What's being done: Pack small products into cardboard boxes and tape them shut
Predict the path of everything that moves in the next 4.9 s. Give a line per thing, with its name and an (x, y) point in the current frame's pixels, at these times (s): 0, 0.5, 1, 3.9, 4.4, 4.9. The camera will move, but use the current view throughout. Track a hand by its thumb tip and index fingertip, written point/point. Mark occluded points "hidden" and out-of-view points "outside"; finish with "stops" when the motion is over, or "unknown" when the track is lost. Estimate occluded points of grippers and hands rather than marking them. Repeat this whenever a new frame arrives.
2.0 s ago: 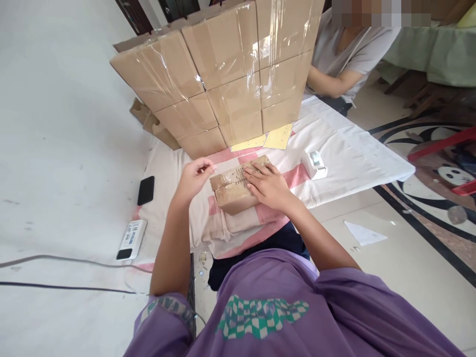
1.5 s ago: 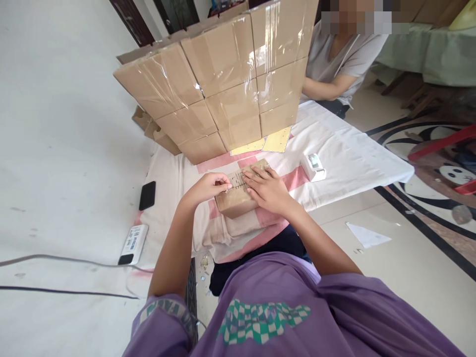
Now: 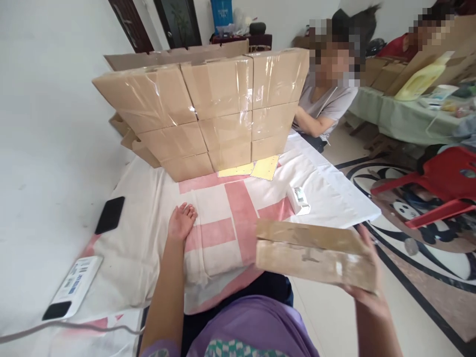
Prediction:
small brown cardboard box: (143, 150) (143, 150) (143, 150) (229, 198) (225, 197) (218, 196)
flat white packaged product: hidden hidden hidden (205, 240) (211, 194) (219, 200)
left hand: (179, 203)/(185, 205) (182, 204)/(185, 202) (178, 201)/(179, 201) (195, 194)/(206, 200) unknown

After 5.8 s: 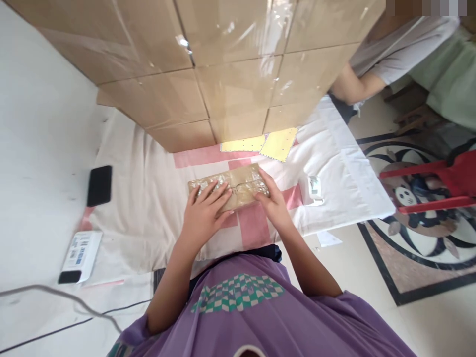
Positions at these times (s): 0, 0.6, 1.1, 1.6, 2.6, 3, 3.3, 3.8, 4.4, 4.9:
small brown cardboard box: (227, 190) (230, 189) (224, 191) (218, 194) stops
left hand: (234, 211)/(237, 191) (232, 209)/(232, 193) (219, 209)/(223, 193) (308, 236)/(310, 224) (312, 207)/(319, 181) stops
right hand: (257, 193)/(257, 168) (258, 193)/(260, 176) (275, 188)/(257, 183) (328, 229)/(285, 227) (327, 192)/(322, 200) (318, 194)/(323, 201) (323, 194)/(327, 203) (324, 209)/(328, 218) (319, 207)/(323, 217) (319, 208)/(320, 216)

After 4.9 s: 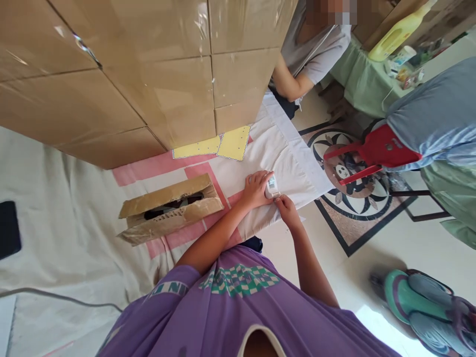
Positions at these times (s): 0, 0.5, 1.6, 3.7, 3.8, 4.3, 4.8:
small brown cardboard box: (171, 209) (171, 209) (165, 208) hidden (304, 128) (264, 104) (266, 112)
left hand: (273, 198)/(272, 173) (261, 214)/(263, 198) (111, 246)/(120, 251) (165, 195)/(166, 198) (165, 194)/(167, 198) (131, 194)/(135, 186) (36, 128)/(38, 117)
right hand: (276, 198)/(278, 205) (269, 218)/(271, 225) (188, 198)/(173, 183) unknown

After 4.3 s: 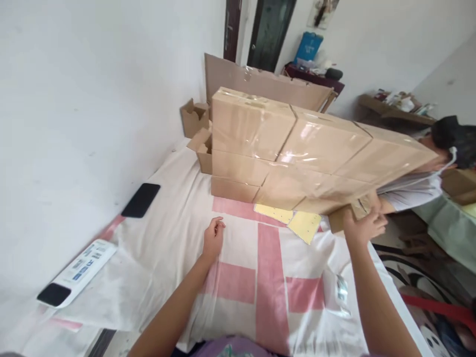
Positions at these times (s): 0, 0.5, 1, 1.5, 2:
small brown cardboard box: (203, 152) (205, 146) (176, 148) (174, 149) (174, 151)
yellow product carton: hidden hidden hidden (224, 152) (213, 149)
left hand: (219, 225)/(222, 220) (207, 165)/(212, 161) (185, 165)/(188, 163) (174, 169)/(179, 168) (173, 166)/(170, 163)
right hand: (338, 211)/(364, 207) (202, 197)/(196, 187) (198, 173)/(198, 172) (209, 156)/(217, 156) (207, 157)/(216, 151)

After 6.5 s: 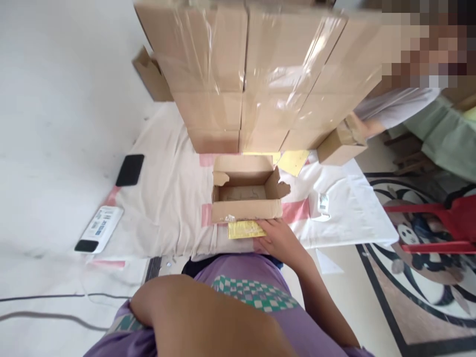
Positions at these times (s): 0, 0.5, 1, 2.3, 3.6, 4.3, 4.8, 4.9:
yellow product carton: (246, 230) (248, 235) (278, 219) (243, 190) (244, 190) (243, 189) (248, 188) (248, 188)
right hand: (262, 235)/(252, 223) (263, 238)/(253, 227) (298, 212)/(289, 180) (256, 195)/(249, 183) (255, 196)/(249, 184) (252, 195)/(246, 182) (291, 201)/(284, 184) (280, 204)/(272, 187)

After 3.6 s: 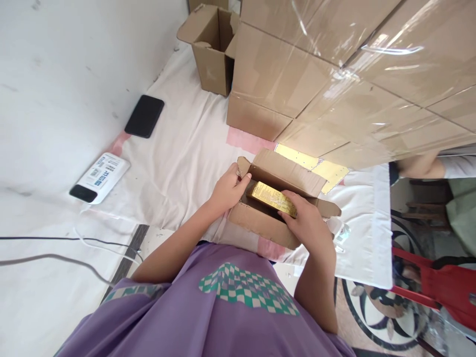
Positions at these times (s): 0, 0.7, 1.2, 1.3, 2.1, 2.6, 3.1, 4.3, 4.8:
small brown cardboard box: (277, 198) (276, 200) (272, 200) (272, 202) (265, 209) (266, 202) (279, 203) (267, 194) (267, 193)
yellow product carton: (273, 198) (274, 199) (284, 203) (284, 203) (284, 203) (284, 203) hidden hidden hidden
left hand: (249, 174)/(246, 177) (251, 176)/(246, 164) (244, 178)/(254, 177) (248, 178)/(256, 181) (259, 179)/(261, 175) (257, 182)/(254, 187) (328, 208)/(320, 205) (272, 218)/(274, 213) (273, 218)/(274, 210)
right hand: (284, 210)/(280, 192) (282, 209)/(280, 191) (330, 240)/(326, 215) (314, 237)/(310, 212) (306, 236)/(317, 215) (298, 225)/(316, 210) (302, 218)/(316, 199) (290, 219)/(293, 209) (292, 219)/(292, 210)

